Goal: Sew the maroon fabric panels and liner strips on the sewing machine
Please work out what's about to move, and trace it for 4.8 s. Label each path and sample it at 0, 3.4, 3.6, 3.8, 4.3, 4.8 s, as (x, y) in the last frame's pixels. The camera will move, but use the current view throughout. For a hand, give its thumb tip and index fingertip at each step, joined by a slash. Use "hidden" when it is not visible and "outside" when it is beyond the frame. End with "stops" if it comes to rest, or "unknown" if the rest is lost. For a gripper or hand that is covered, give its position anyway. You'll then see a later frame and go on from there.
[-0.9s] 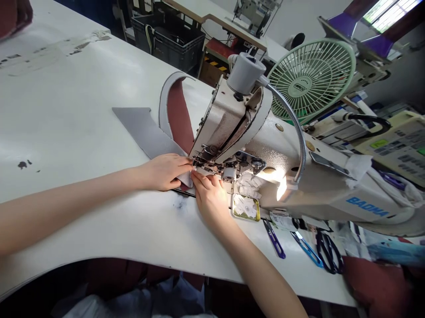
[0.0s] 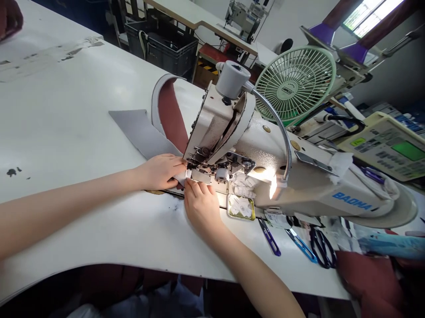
maroon curved fabric panel: (171, 113) (96, 114) (79, 117) stops
gray-backed fabric strip: (146, 137) (88, 140) outside outside (4, 168) (45, 166)
maroon curved fabric panel: hidden (166, 186) (109, 220) (70, 251) outside (46, 270)
left hand: (178, 181)/(184, 174) (84, 154)/(87, 135) (71, 141)/(82, 128) (61, 130)/(69, 125) (118, 174)/(136, 167) (155, 181)/(177, 173)
right hand: (188, 192)/(184, 183) (71, 289)/(103, 274) (63, 271)/(80, 251) (89, 244)/(101, 193) (86, 236)/(66, 210) (161, 204)/(151, 188)

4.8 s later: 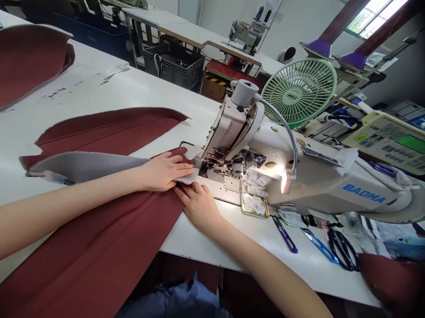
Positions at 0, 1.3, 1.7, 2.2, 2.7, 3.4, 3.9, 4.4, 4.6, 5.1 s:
gray-backed fabric strip: (100, 165) (120, 166) (123, 167) (128, 166) (133, 166) (138, 158) (138, 154) (138, 149) stops
maroon curved fabric panel: (100, 247) (128, 229) (134, 231) (138, 230) (139, 230) (139, 223) (134, 223) (133, 218) stops
left hand: (177, 179)/(195, 174) (182, 178)/(197, 174) (186, 179)/(202, 174) (191, 178)/(203, 174) (190, 181)/(199, 181) (199, 177)/(200, 180) (201, 174)/(202, 178) (201, 168)/(199, 172) (202, 163)/(201, 168) (203, 161)/(204, 165)
right hand: (182, 200)/(174, 186) (190, 199)/(180, 187) (196, 200)/(187, 188) (199, 200)/(191, 187) (200, 203)/(195, 198) (200, 205)/(195, 199) (191, 201)/(193, 186) (188, 192)/(191, 178) (189, 189)/(192, 175) (190, 187)/(193, 174)

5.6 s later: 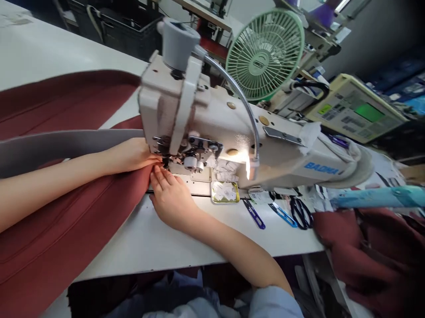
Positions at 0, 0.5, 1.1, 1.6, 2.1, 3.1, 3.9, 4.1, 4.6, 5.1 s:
gray-backed fabric strip: (56, 148) (64, 149) (20, 173) (40, 198) (46, 197) (47, 196) (47, 197) (48, 197) (48, 196) (45, 195)
maroon curved fabric panel: (66, 225) (57, 238) (12, 280) (37, 283) (38, 281) (37, 278) (34, 276) (36, 273) (35, 274) (34, 278)
small white label: hidden (222, 180) (220, 171) (180, 170) (193, 172) (165, 181) (163, 183) (162, 183) (162, 182) (164, 178)
right hand: (152, 194)/(152, 177) (229, 186)/(224, 181) (227, 174)/(223, 176) (183, 180)/(182, 180) (194, 175)/(191, 177) (170, 185)/(164, 180) (162, 188)/(161, 180) (163, 185)/(162, 179) (162, 186)/(164, 181) (174, 188)/(160, 188)

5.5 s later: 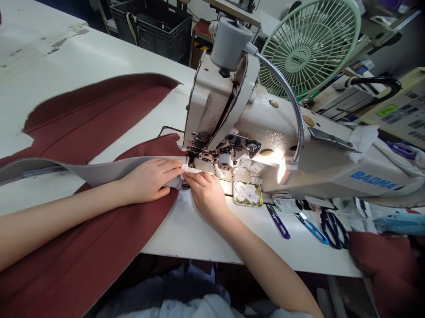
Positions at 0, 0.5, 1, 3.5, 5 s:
maroon curved fabric panel: (93, 113) (93, 113) (93, 113) outside outside
gray-backed fabric strip: (98, 173) (104, 160) (110, 160) (120, 169) (146, 218)
maroon curved fabric panel: (90, 243) (96, 233) (93, 248) (80, 101) (91, 111)
left hand: (169, 182)/(184, 171) (179, 171)/(192, 162) (179, 196)/(187, 178) (62, 233)/(68, 236) (65, 292)/(83, 292)
right hand: (192, 183)/(182, 176) (197, 176)/(190, 166) (194, 178)/(189, 170) (148, 165)/(142, 152) (161, 179)/(152, 169)

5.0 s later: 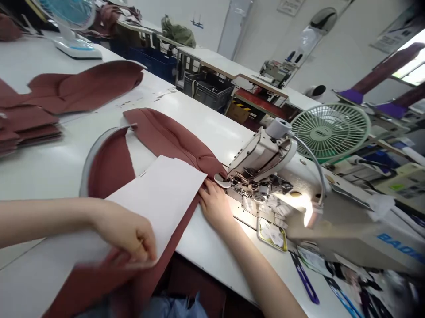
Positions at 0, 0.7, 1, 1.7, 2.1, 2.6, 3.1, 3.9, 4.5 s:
gray-backed fabric strip: (183, 225) (181, 233) (185, 233) (195, 235) (201, 237) (206, 229) (198, 239) (182, 274) (190, 258)
wide white-backed maroon panel: (126, 216) (140, 228) (140, 231) (159, 231) (163, 230) (164, 231) (168, 223) (175, 221) (190, 199)
left hand: (152, 249)/(152, 258) (210, 180)/(206, 182) (213, 177)/(213, 174) (220, 184)/(219, 187) (220, 184)/(219, 188) (218, 182)/(218, 187) (219, 190)/(225, 193) (211, 193)/(221, 202) (211, 208)/(219, 209)
right hand: (201, 196)/(196, 186) (200, 198)/(198, 197) (199, 200)/(199, 194) (213, 210)/(212, 204) (217, 209)/(215, 205) (217, 208)/(216, 204) (216, 216)/(212, 212) (199, 250)/(199, 253) (207, 239)/(204, 242)

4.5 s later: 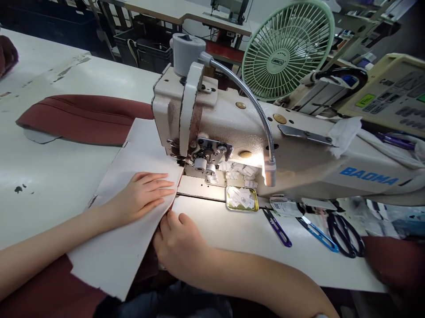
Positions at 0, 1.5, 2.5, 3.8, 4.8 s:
gray-backed fabric strip: (147, 261) (160, 246) (160, 246) hidden hidden
wide white-backed maroon panel: (126, 199) (134, 193) (134, 190) (136, 168) (145, 146)
small white label: hidden (237, 209) (177, 178) hidden hidden
left hand: (161, 197)/(175, 194) (165, 188)/(176, 185) (166, 183)/(179, 175) (150, 222)/(167, 206) (162, 189)/(176, 189)
right hand: (162, 234)/(162, 238) (247, 216)/(242, 213) (174, 201)/(172, 185) (162, 229)/(163, 232) (173, 206)/(170, 198)

